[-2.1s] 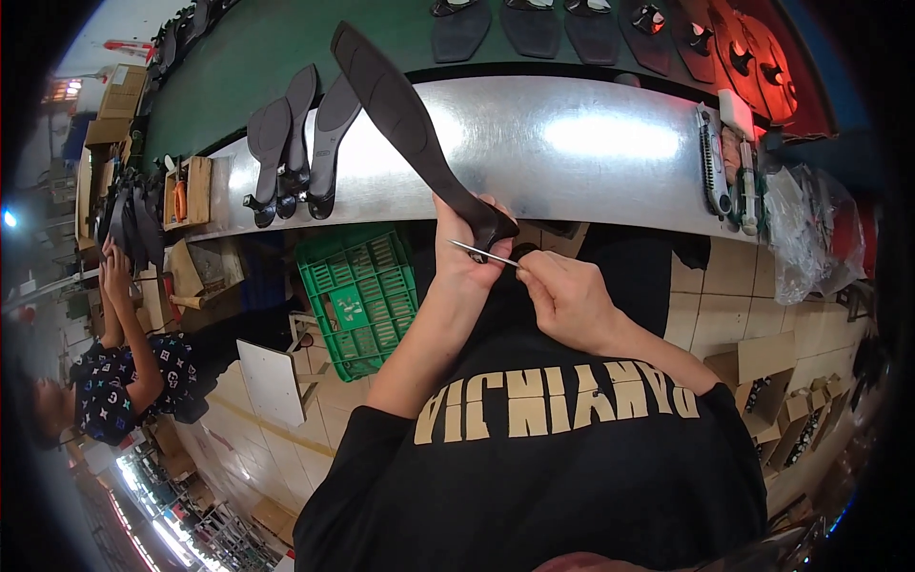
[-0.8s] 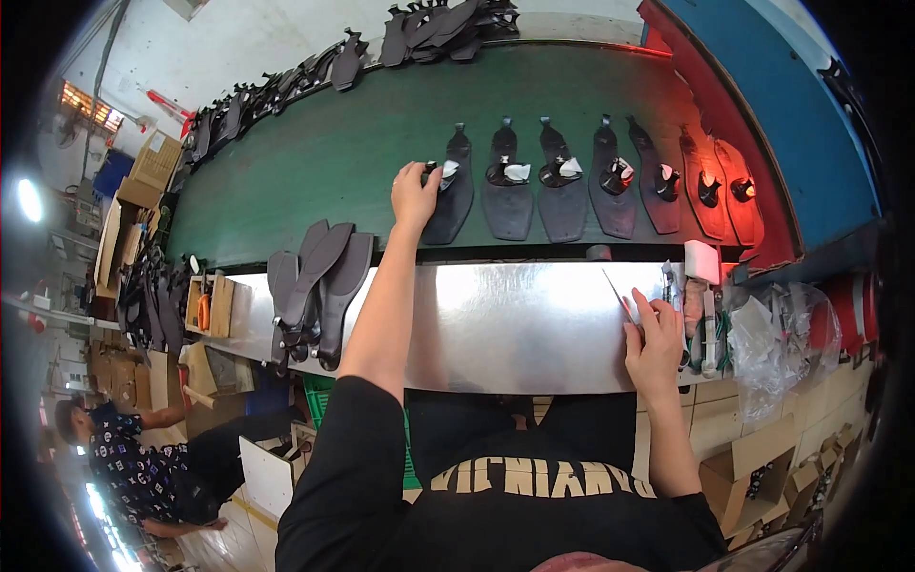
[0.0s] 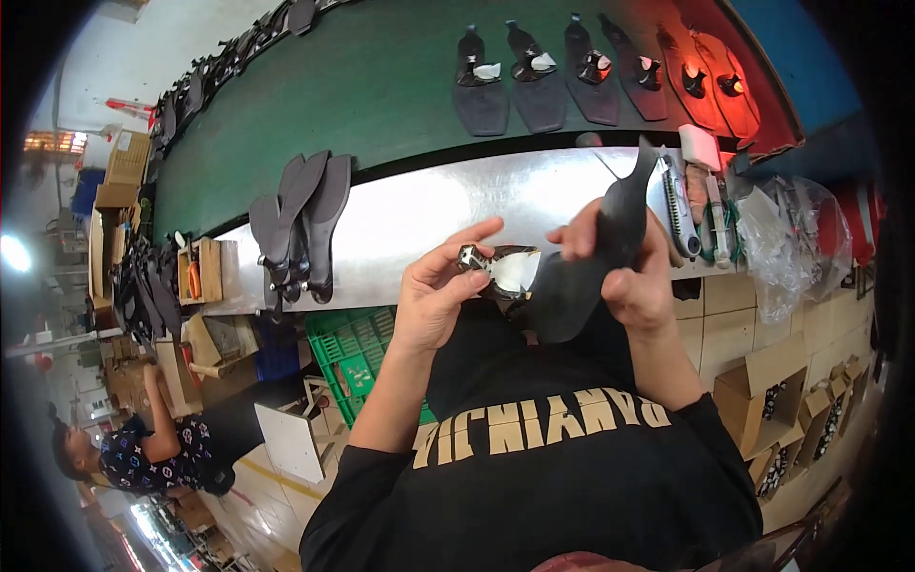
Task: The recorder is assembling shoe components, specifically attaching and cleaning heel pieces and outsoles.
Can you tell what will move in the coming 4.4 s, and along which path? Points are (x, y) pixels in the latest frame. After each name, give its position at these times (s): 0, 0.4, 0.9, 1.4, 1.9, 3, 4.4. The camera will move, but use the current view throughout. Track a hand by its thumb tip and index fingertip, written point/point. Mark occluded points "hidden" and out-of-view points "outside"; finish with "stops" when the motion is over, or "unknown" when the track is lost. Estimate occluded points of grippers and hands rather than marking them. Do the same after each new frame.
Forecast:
black outsole: (598, 255) (543, 303) (541, 306) (541, 306) (543, 318) (571, 313) (551, 320)
glossy black heel piece: (503, 267) (481, 295) (483, 294) (484, 295) (495, 305) (508, 308) (497, 326)
left hand: (483, 276)/(488, 250) (471, 301)/(469, 266) (474, 306)/(474, 271) (476, 308)/(476, 273) (479, 327)/(484, 292) (488, 322)/(502, 279) (478, 297)/(497, 283)
right hand: (593, 289)/(596, 239) (541, 330)/(536, 278) (538, 330)/(532, 287) (540, 330)/(530, 287) (538, 331)/(522, 292) (530, 330)/(526, 322) (524, 332)/(527, 310)

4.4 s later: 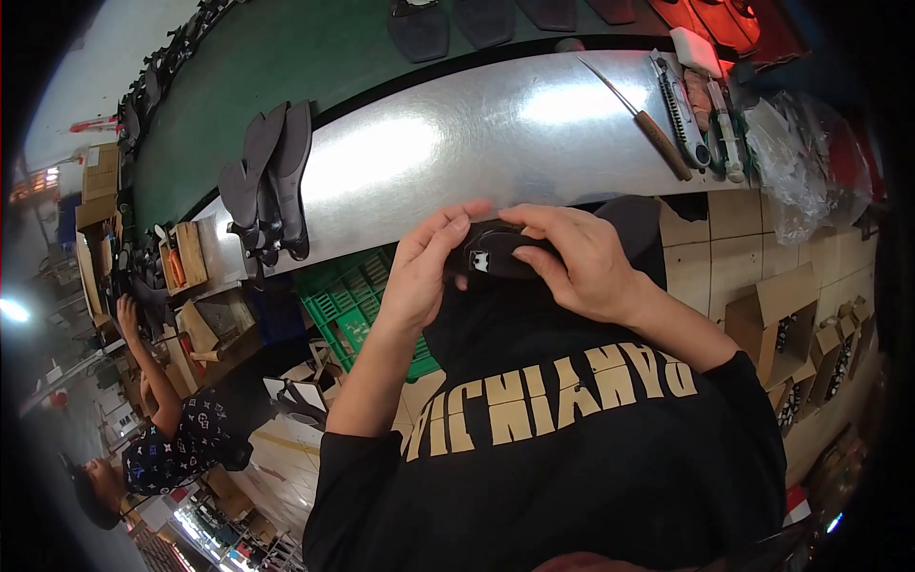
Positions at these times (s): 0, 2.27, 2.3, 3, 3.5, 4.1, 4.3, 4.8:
wooden-handled awl: (639, 117) (493, 240) (492, 258) (470, 271) (468, 260) (551, 170) (594, 123) (625, 109)
black outsole: (550, 240) (501, 144) (505, 143) (538, 182) (378, 138) (229, 194) stops
glossy black heel piece: (483, 249) (451, 244) (445, 244) (419, 261) (446, 245) (231, 246) (255, 242) (255, 242)
black outsole: (419, 29) (419, 29) (419, 29) (419, 29) (419, 29) (419, 29) (419, 29) (384, 27)
glossy black heel piece: (413, 4) (413, 4) (413, 4) (413, 4) (413, 4) (413, 4) (413, 4) (379, 3)
left hand: (461, 221)/(482, 204) (416, 210)/(449, 215) (407, 211)/(444, 215) (332, 255)/(432, 235) (409, 204)/(430, 221) (218, 241)/(225, 228) (210, 269)/(201, 266) (384, 10)/(372, 8)
right hand: (519, 255)/(519, 228) (503, 256)/(484, 216) (500, 266)/(482, 219) (489, 278)/(489, 271) (482, 265)/(490, 265) (560, 180)/(557, 187) (612, 137)/(599, 124) (635, 121)/(623, 84)

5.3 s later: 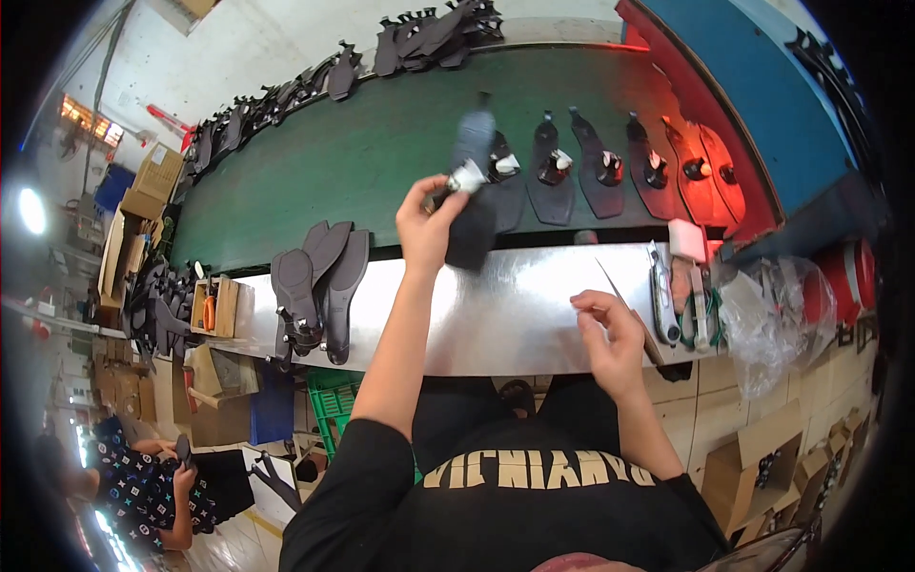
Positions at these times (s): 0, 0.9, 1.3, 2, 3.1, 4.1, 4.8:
black outsole: (472, 193) (520, 385) (519, 391) (518, 392) (512, 392) (525, 401) (530, 396)
glossy black heel piece: (457, 183) (470, 382) (471, 379) (474, 375) (477, 382) (480, 383) (469, 396)
left hand: (462, 198)/(452, 182) (461, 387)/(461, 357) (464, 388)/(464, 358) (467, 393)/(465, 365) (462, 397)/(478, 367) (469, 390)/(481, 359) (465, 376)/(486, 371)
right hand: (575, 332)/(573, 302) (523, 411)/(519, 366) (522, 413)/(516, 376) (523, 411)/(512, 378) (509, 405)/(496, 373) (501, 419)/(499, 401) (505, 402)/(516, 397)

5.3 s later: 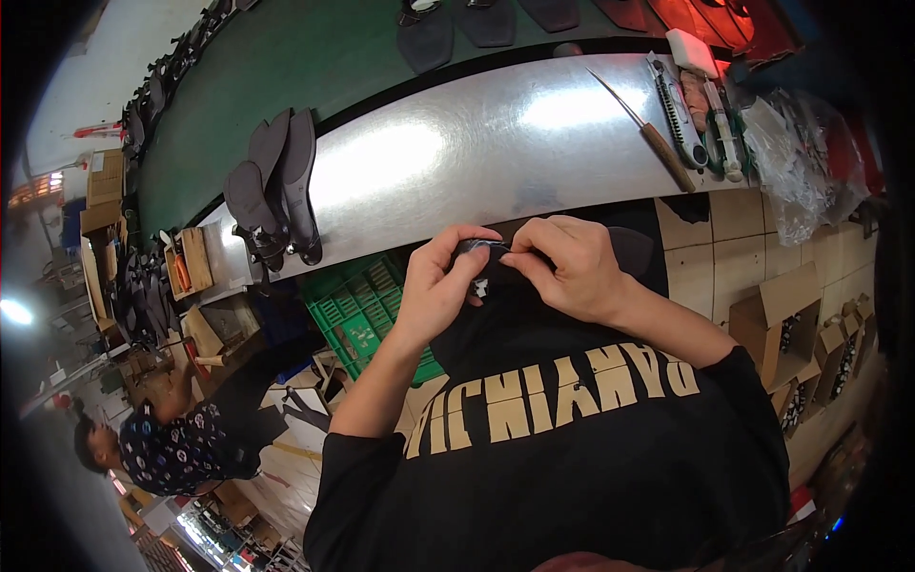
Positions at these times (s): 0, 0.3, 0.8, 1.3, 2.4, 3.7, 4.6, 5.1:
wooden-handled awl: (643, 127) (643, 127) (642, 107) (513, 248) (479, 269) (583, 150) (638, 108) (681, 137)
black outsole: (550, 255) (545, 250) (464, 152) (506, 137) (524, 177) (247, 176) stops
glossy black heel piece: (480, 266) (473, 267) (386, 239) (464, 230) (418, 254) (257, 241) stops
black outsole: (486, 20) (486, 20) (486, 20) (486, 20) (486, 20) (486, 20) outside (586, 152)
glossy black heel piece: (410, 10) (410, 10) (410, 10) (410, 10) (410, 10) (410, 10) (400, 28) (494, 185)
left hand: (477, 249)/(494, 244) (477, 248)/(483, 237) (377, 222)/(382, 198) (444, 192)/(466, 189) (323, 263)/(419, 232) (221, 254)/(223, 248) (405, 36)/(388, 28) (473, 206)/(470, 169)
right hand: (515, 256)/(529, 250) (518, 253)/(520, 235) (627, 107)/(625, 78) (529, 256)/(504, 194) (508, 269)/(493, 262) (591, 159)/(582, 150) (639, 128)/(636, 84) (606, 158)/(573, 128)

